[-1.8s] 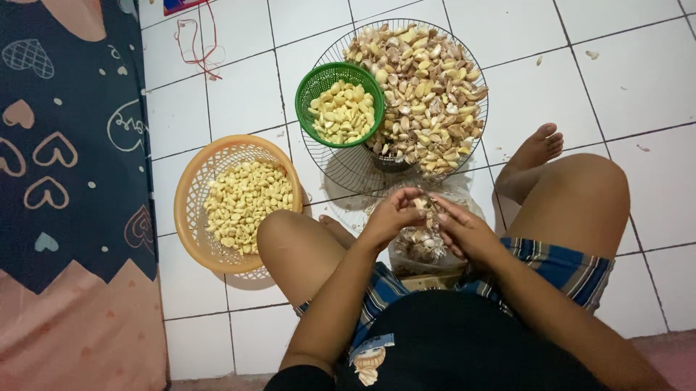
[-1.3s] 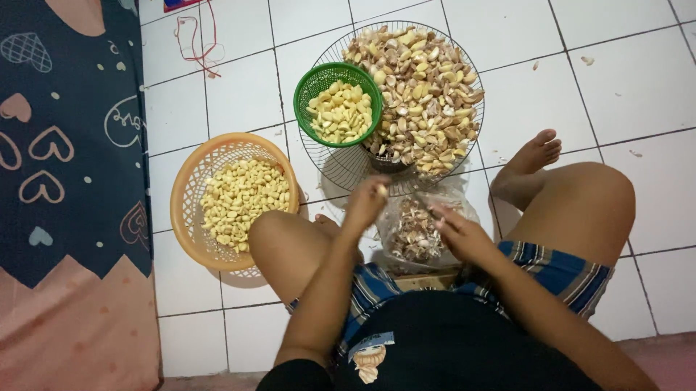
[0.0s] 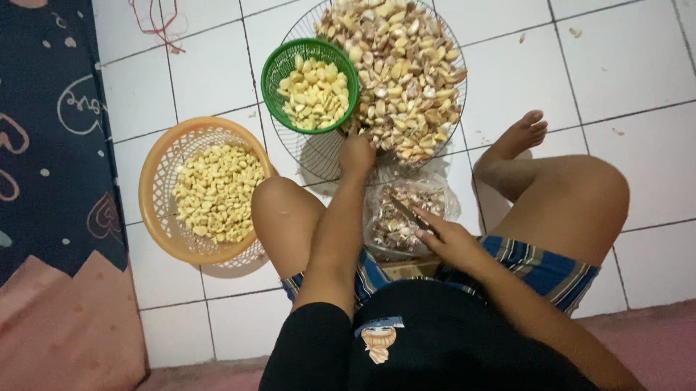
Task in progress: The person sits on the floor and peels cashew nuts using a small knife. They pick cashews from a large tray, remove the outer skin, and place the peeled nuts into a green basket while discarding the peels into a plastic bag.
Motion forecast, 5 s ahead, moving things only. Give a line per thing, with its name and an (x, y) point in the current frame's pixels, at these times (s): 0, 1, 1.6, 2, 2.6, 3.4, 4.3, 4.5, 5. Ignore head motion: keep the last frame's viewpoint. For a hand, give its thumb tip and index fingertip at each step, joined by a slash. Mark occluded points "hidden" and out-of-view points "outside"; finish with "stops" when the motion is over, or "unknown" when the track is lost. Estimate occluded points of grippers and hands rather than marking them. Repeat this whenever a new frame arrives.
small knife: (413, 217) (407, 213) (387, 183) (384, 180) (383, 182) (396, 183) (394, 185) (397, 184) (402, 187)
pale nut or clove: hidden hidden (379, 191) (374, 178) (377, 180) (391, 179) (386, 186) (389, 187) (395, 189)
left hand: (375, 144)/(371, 142) (373, 142)/(370, 140) (387, 197)/(383, 185) (376, 187)/(374, 176) (379, 186)/(375, 177) (394, 187)/(387, 175) (394, 193)/(388, 176) (400, 194)/(392, 184) (404, 195)/(394, 184)
right hand: (417, 231)/(412, 205) (417, 236)/(409, 209) (399, 208)/(391, 177) (396, 205)/(388, 178) (394, 204)/(388, 176) (404, 198)/(398, 177) (407, 204)/(404, 176) (408, 205)/(404, 179) (412, 204)/(407, 182)

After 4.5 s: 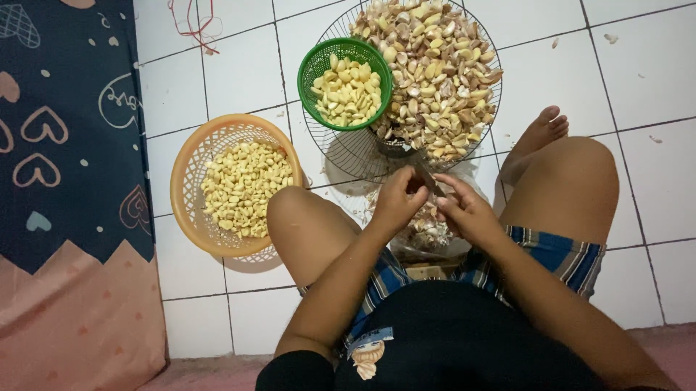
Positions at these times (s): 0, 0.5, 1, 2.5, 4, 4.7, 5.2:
small knife: (428, 179) (433, 182) (449, 181) (444, 189) (424, 203) (428, 216) (430, 216)
pale nut or clove: (420, 182) (425, 184) (413, 167) (430, 185) (390, 181) (334, 110) hidden
left hand: (430, 190)/(422, 180) (435, 191)/(425, 179) (414, 171)/(410, 155) (427, 187)/(427, 181) (392, 182)/(389, 182) (351, 108)/(347, 112) (342, 99)/(339, 93)
right hand: (439, 201)/(435, 175) (444, 199)/(439, 178) (454, 190)/(452, 169) (450, 201)/(440, 180) (438, 221)/(427, 197) (443, 228)/(431, 211) (444, 230)/(435, 211)

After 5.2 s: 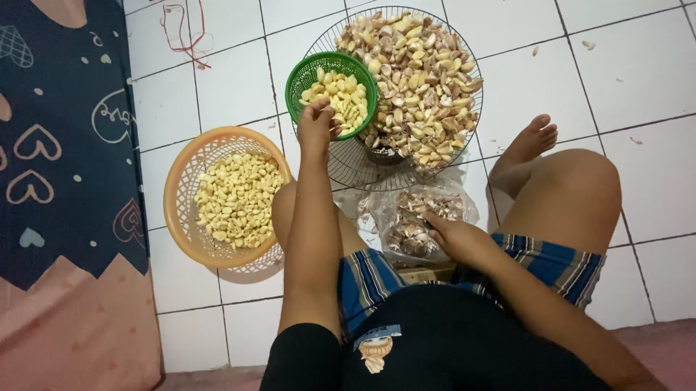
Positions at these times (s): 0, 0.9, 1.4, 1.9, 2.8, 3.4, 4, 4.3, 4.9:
small knife: (419, 220) (405, 220) (398, 219) (382, 229) (380, 235) (400, 213) (462, 172) (472, 170) (440, 180)
left hand: (330, 109)/(327, 104) (318, 95)/(314, 92) (326, 108)/(324, 103) (316, 125)/(314, 119) (357, 130)/(352, 123) (347, 145)/(342, 139) (414, 150)/(416, 149) (420, 152)/(418, 148) (419, 141)/(416, 137)
right hand: (432, 234)/(423, 216) (422, 237)/(411, 224) (421, 240)/(407, 226) (401, 243)/(394, 230) (399, 246)/(389, 234) (412, 238)/(409, 227) (468, 191)/(465, 168) (476, 194)/(475, 171) (450, 200)/(450, 174)

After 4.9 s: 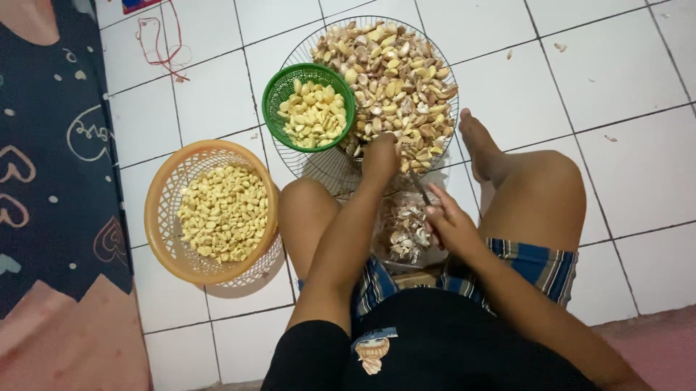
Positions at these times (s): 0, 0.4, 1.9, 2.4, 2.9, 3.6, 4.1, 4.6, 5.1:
small knife: (421, 189) (396, 162) (392, 155) (387, 171) (387, 175) (382, 173) (391, 169) (390, 177) (396, 166)
pale nut or clove: (396, 138) (391, 167) (389, 169) (381, 167) (380, 169) (374, 170) (373, 170) (383, 176) (391, 177)
left hand: (400, 149)/(396, 145) (388, 168)/(386, 157) (387, 175)/(384, 169) (386, 173)/(390, 164) (381, 173)/(380, 163) (382, 174)/(378, 166) (375, 181)/(378, 162) (387, 181)/(381, 166) (392, 182)/(384, 160)
right hand: (432, 209)/(430, 183) (407, 190)/(408, 150) (402, 182)/(396, 160) (401, 191)/(391, 169) (394, 194)/(394, 159) (399, 194)/(390, 172) (403, 189)/(398, 158) (403, 195)/(395, 172) (413, 187)/(402, 166)

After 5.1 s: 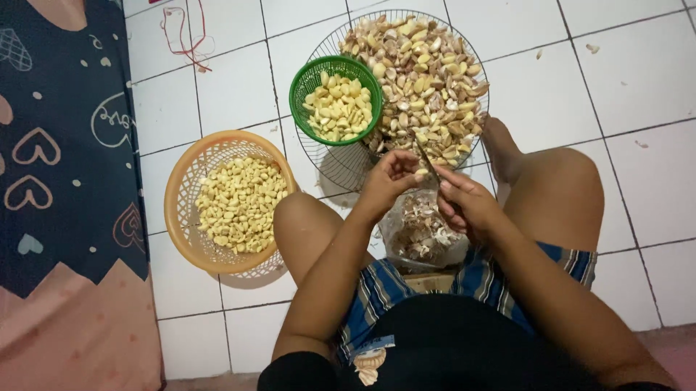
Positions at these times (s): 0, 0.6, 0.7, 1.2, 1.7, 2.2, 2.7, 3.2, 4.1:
small knife: (427, 162) (435, 163) (443, 161) (422, 208) (429, 228) (431, 225) (434, 221) (456, 189) (456, 168)
pale nut or clove: (421, 174) (416, 160) (418, 159) (354, 129) hidden hidden hidden hidden hidden
left hand: (422, 178)/(414, 156) (414, 164)/(418, 154) (415, 164)/(421, 153) (371, 129)/(363, 115) (406, 140)/(408, 135) (407, 147)/(407, 142) (390, 130)/(388, 125) (412, 155)/(407, 155) (402, 163)/(398, 169)
right hand: (444, 185)/(433, 163) (451, 188)/(440, 164) (457, 185)/(447, 160) (440, 222)/(429, 216) (441, 242)/(434, 223) (451, 240)/(435, 231) (452, 235)/(439, 216) (463, 209)/(463, 185) (462, 192)/(461, 163)

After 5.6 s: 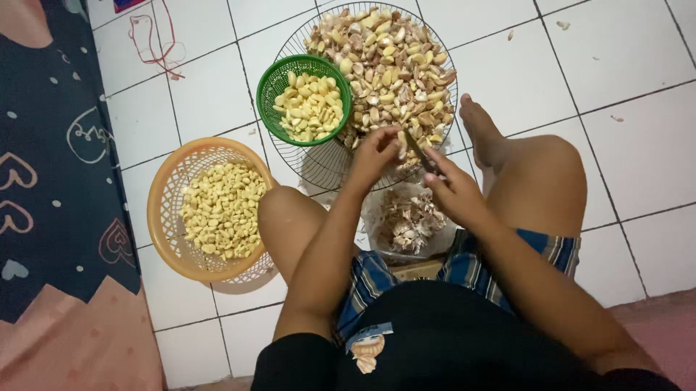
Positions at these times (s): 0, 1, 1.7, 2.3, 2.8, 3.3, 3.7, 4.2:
small knife: (419, 153) (384, 163) (386, 159) (380, 215) (398, 228) (401, 229) (402, 217) (392, 164)
pale nut or clove: (401, 141) (380, 167) (373, 168) hidden hidden hidden hidden hidden
left hand: (400, 147)/(402, 131) (387, 173)/(377, 159) (367, 168)/(372, 161) (324, 132)/(323, 125) (364, 156)/(362, 151) (364, 162)/(365, 163) (372, 168)/(372, 165) (391, 153)/(390, 147)
right hand: (431, 178)/(425, 147) (400, 180)/(393, 153) (403, 179)/(393, 157) (405, 227)/(391, 211) (416, 236)/(399, 215) (423, 242)/(408, 230) (421, 230)/(403, 211) (409, 182)/(404, 149)

